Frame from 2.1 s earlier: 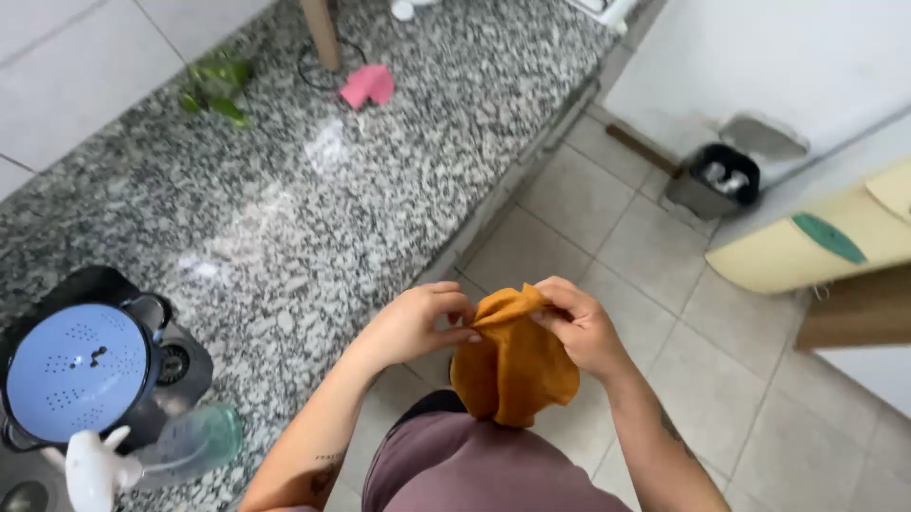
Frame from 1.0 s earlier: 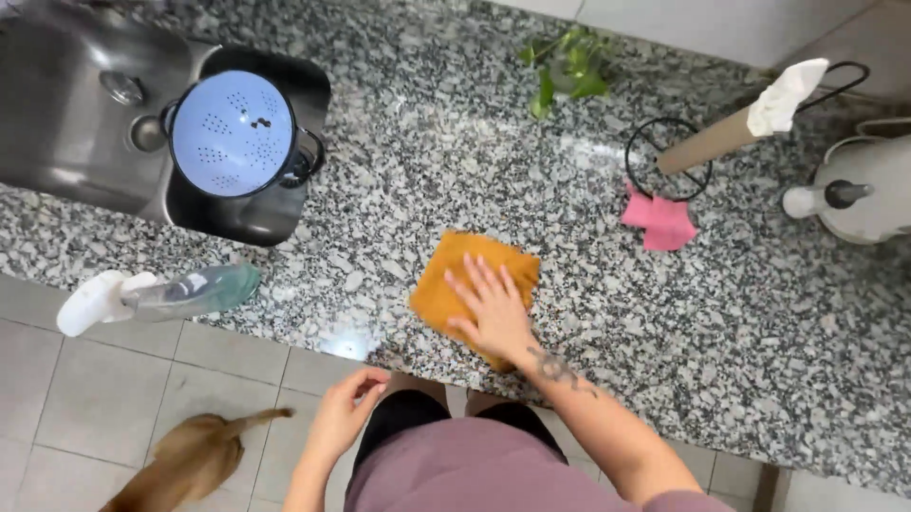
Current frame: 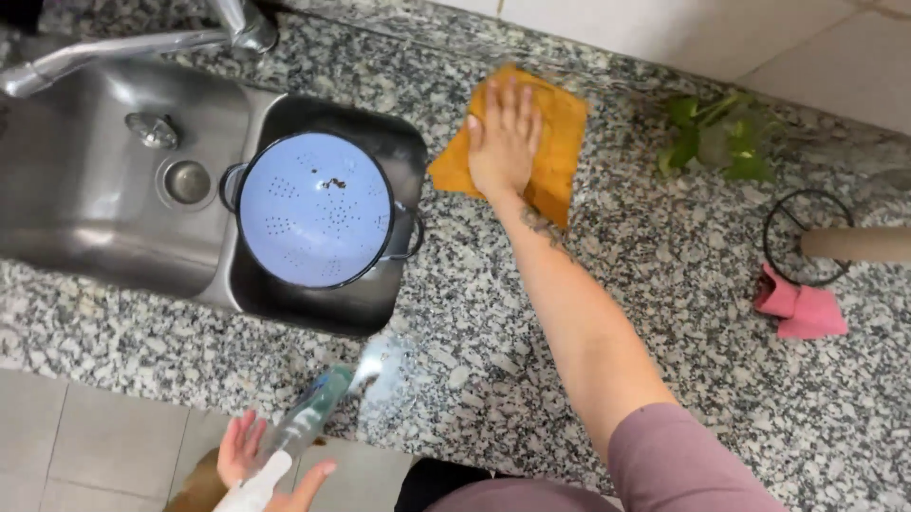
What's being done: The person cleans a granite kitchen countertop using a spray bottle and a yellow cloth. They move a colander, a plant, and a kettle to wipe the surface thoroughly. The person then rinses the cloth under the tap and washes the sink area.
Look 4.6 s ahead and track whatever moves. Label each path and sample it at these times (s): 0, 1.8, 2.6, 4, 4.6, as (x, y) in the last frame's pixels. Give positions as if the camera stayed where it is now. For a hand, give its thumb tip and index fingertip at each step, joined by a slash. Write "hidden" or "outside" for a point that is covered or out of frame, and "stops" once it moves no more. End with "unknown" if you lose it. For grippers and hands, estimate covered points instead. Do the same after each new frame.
yellow-orange cloth: (518, 145) (427, 82) (581, 234) (609, 2) outside
blue colander: (315, 210) (315, 210) (303, 221) (283, 197) (296, 200)
left hand: (329, 458)/(233, 420) (373, 395)/(351, 378) (294, 274)/(274, 274) (287, 258)/(295, 261) (286, 261)/(296, 257)
right hand: (482, 112)/(508, 83) (395, 75)/(383, 49) (547, 226)/(566, 191) (602, 48)/(516, 26) outside

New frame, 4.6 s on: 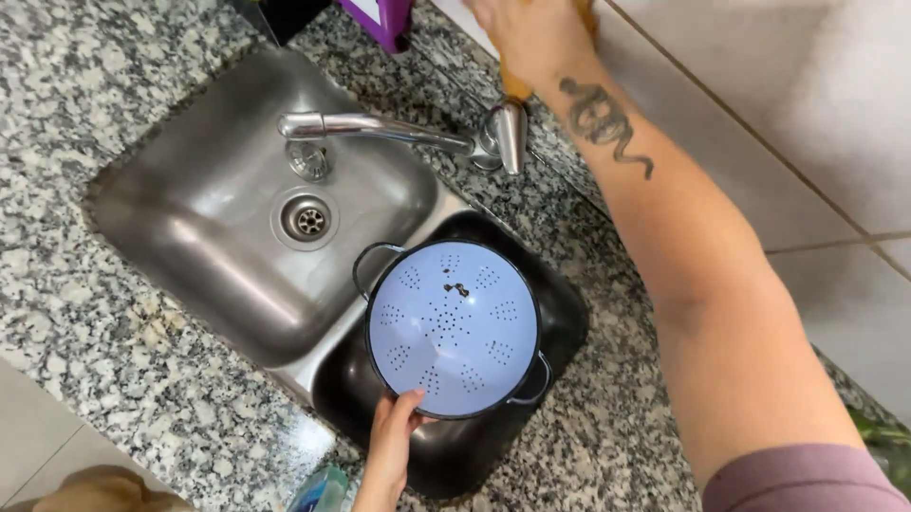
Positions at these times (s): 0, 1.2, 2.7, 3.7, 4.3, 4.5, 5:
yellow-orange cloth: (541, 36) (653, 306) (569, 211) (733, 370) outside (720, 450) outside
blue colander: (453, 327) (464, 333) (465, 338) (449, 350) (463, 367) stops
left hand: (416, 390)/(413, 377) (438, 392)/(394, 360) (431, 399)/(397, 345) (465, 410)/(467, 415) outside outside outside
right hand: (531, 26)/(473, 5) (641, 297)/(619, 268) (546, 199)/(530, 171) (708, 348)/(711, 317) outside (680, 445)/(683, 418) outside

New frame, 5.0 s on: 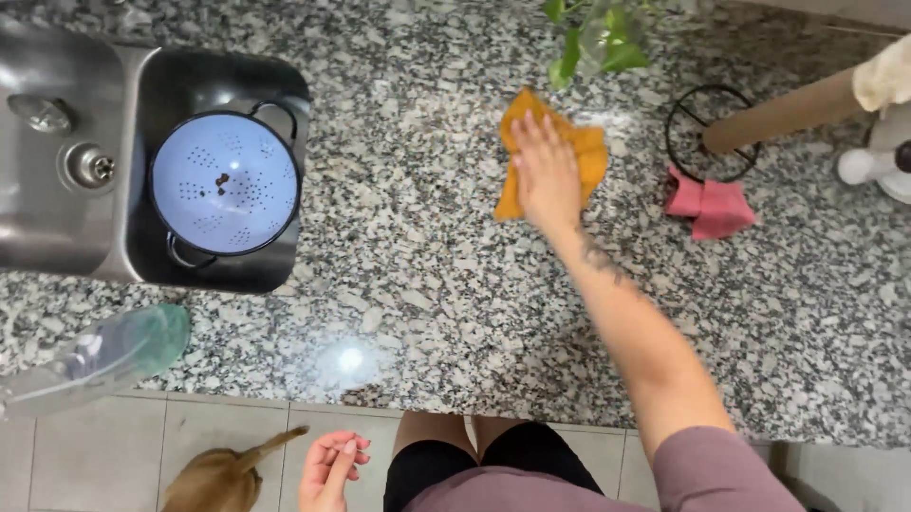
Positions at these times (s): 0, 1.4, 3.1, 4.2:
yellow-orange cloth: (549, 156) (443, 48) outside (623, 201)
green plant in glass jar: (601, 38) outside (362, 19) (362, 19)
left hand: (351, 439)/(352, 431) (410, 17)/outside (345, 269)/(346, 261) (447, 295)/(457, 283)
right hand: (507, 158)/(501, 129) (406, 33)/(398, 4) outside (611, 178)/(634, 158)

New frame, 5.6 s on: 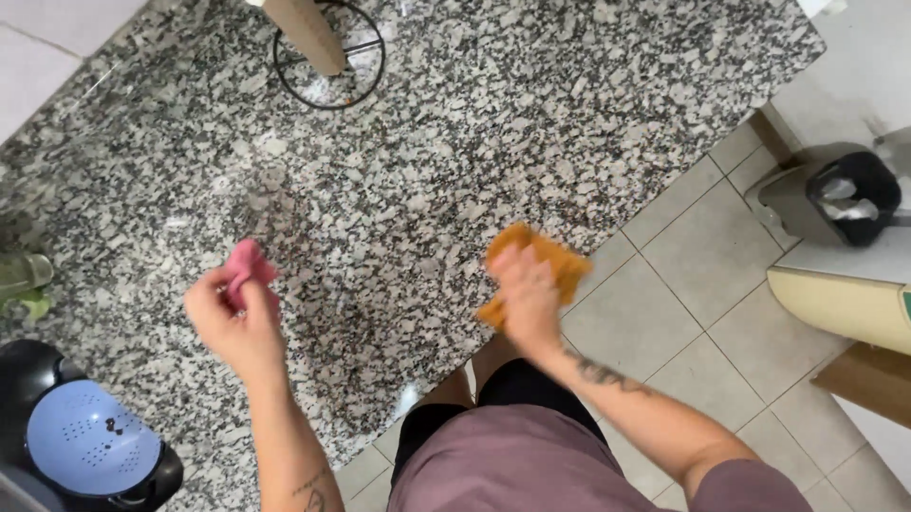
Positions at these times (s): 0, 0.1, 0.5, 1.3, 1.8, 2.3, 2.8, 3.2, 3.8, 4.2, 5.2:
yellow-orange cloth: (532, 276) (427, 355) (537, 194) (407, 311) (348, 150) (431, 186) (452, 306) (233, 177) (641, 199) (554, 273) (272, 304)
pink cloth: (248, 270) (212, 329) (264, 384) (266, 390) stops
wire paper towel holder with cardboard roll: (307, 31) (307, 31) (307, 31) (242, 5) (150, 145) (287, 107) (137, 266) (65, 327) (97, 337) (106, 337) (106, 337)
spray bottle with white trigger: outside outside outside outside outside outside outside outside outside outside (458, 317)
left hand: (252, 267)/(245, 263) (204, 330)/(199, 330) (277, 378)/(227, 367) outside outside (23, 61)/outside outside outside outside (261, 483)/(249, 475) (410, 507)/(384, 464)
right hand: (507, 281)/(505, 258) (402, 383)/(385, 353) (481, 205)/(474, 176) (352, 340)/(317, 313) (267, 151)/(247, 122) (437, 94)/(434, 88) (383, 356)/(346, 335) (137, 193)/(104, 172) (622, 169)/(626, 140) (532, 319)/(516, 298) (347, 494)/(355, 454)

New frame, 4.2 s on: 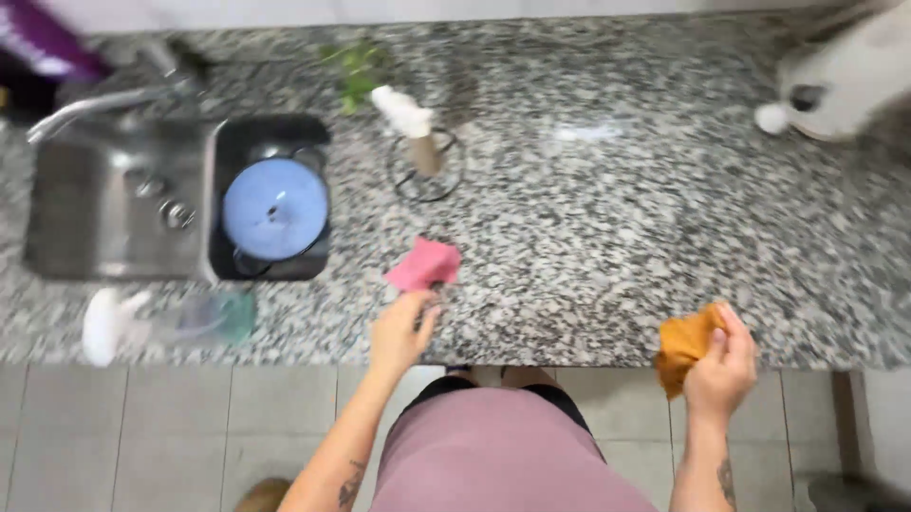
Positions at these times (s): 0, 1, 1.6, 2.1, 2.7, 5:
yellow-orange cloth: (690, 346) (488, 214) (488, 214) (488, 214) (488, 214) (646, 331)
spray bottle with white trigger: (174, 321) (619, 314) (640, 369) (826, 491) (664, 387) (297, 324)
left hand: (428, 306)/(425, 294) (541, 394)/(564, 343) (493, 370)/(504, 353) (501, 360)/(511, 344) (488, 371)/(492, 353) unknown
right hand: (725, 330)/(722, 310) (601, 314)/(631, 292) (632, 356)/(661, 365) (884, 439)/(887, 471) (661, 349)/(684, 360) (641, 302)/(664, 282)

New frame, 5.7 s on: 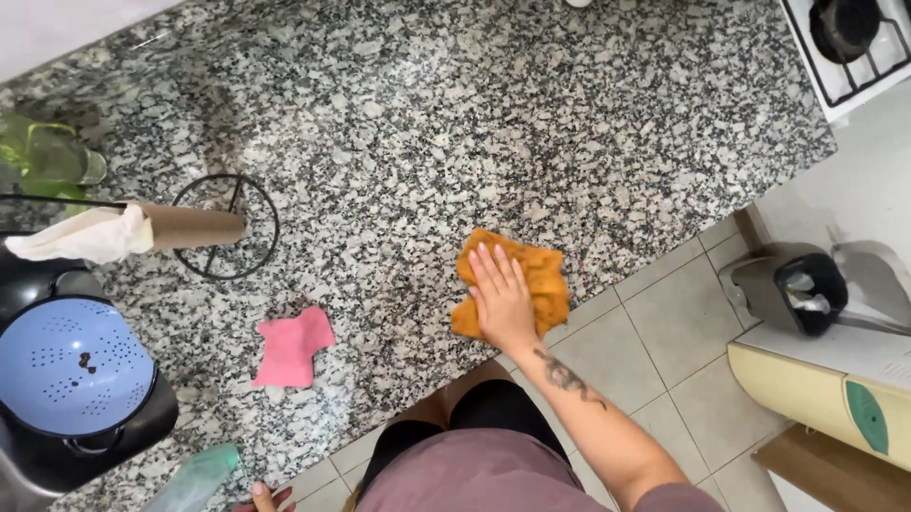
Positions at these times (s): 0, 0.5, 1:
yellow-orange cloth: (512, 287) (542, 255) (571, 230)
right hand: (471, 289)/(470, 256) (509, 241)/(507, 213) (549, 205)/(555, 181)

